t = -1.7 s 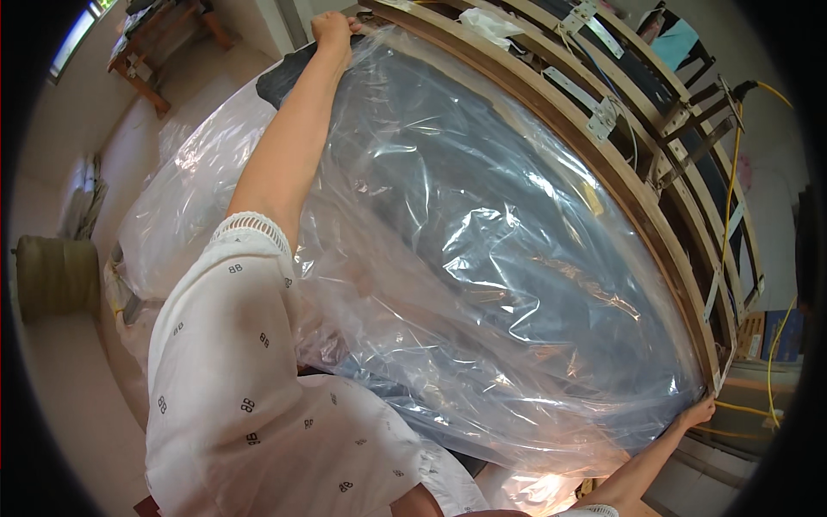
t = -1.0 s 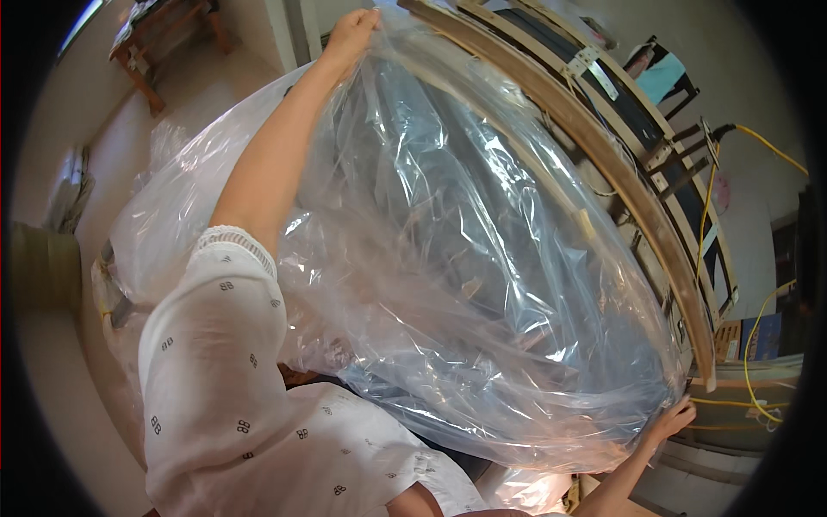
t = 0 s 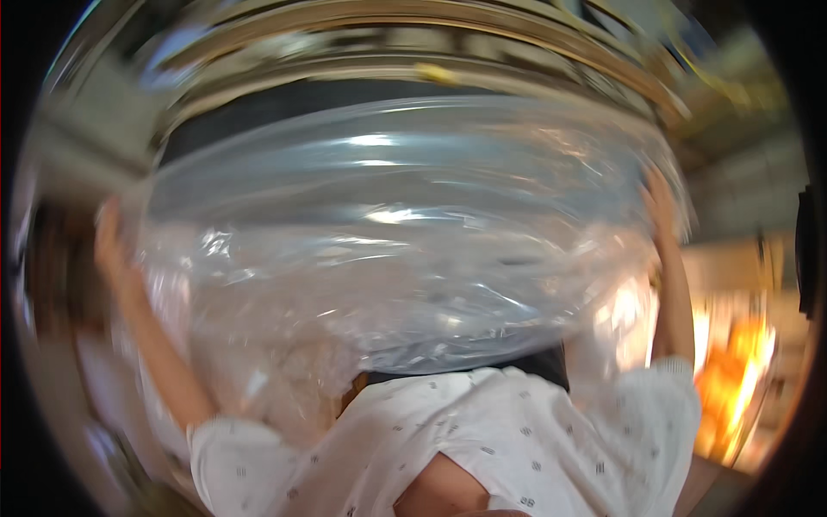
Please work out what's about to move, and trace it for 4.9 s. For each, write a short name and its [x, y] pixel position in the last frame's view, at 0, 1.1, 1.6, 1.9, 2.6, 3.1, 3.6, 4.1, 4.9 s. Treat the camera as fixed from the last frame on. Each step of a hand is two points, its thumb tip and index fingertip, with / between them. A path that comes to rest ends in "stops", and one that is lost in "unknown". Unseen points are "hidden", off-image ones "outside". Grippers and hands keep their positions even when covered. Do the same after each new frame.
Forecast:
large clear plastic bag: [401, 239] [527, 230] [518, 248] [499, 262] [478, 228] [446, 202] [452, 201] [455, 195] [544, 233]
left hand: [105, 221]/[108, 203] [427, 123]/[419, 124] [308, 241]/[300, 241] [270, 300]/[260, 297] [174, 211]/[175, 194] [265, 68]/[262, 71] [259, 75]/[246, 88] [238, 78]/[233, 85] [606, 257]/[609, 238]
right hand: [638, 190]/[641, 168] [638, 134]/[635, 133] [606, 131]/[606, 131] [579, 140]/[583, 137] [614, 91]/[609, 93] [599, 96]/[600, 97] [612, 99]/[621, 108] [629, 99]/[623, 108] [662, 213]/[650, 201]

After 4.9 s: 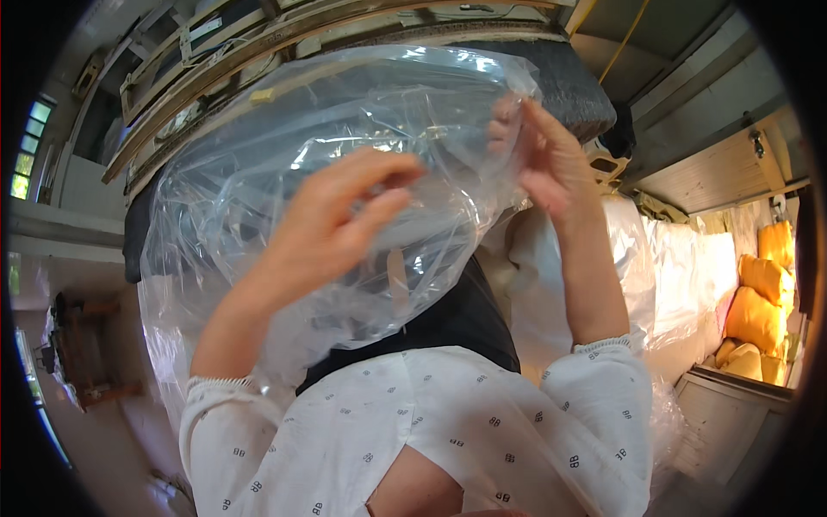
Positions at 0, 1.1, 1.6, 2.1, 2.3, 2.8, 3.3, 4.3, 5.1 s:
large clear plastic bag: [342, 194] [369, 219] [370, 210] [367, 215] [362, 215] [359, 213] [349, 208] [318, 217] [391, 207]
left hand: [399, 194]/[406, 171] [445, 229]/[444, 229] [443, 231]/[441, 231] [448, 239]/[441, 237] [445, 238]/[439, 235] [445, 238]/[443, 231] [432, 233]/[436, 224] [413, 108]/[408, 106] [532, 48]/[543, 35]
right hand: [522, 108]/[507, 102] [551, 152]/[536, 144] [573, 140]/[563, 119] [579, 173]/[561, 130] [574, 166]/[554, 118] [567, 145]/[540, 117] [555, 102]/[550, 92] [469, 6]/[463, 5] [544, 150]/[543, 152]

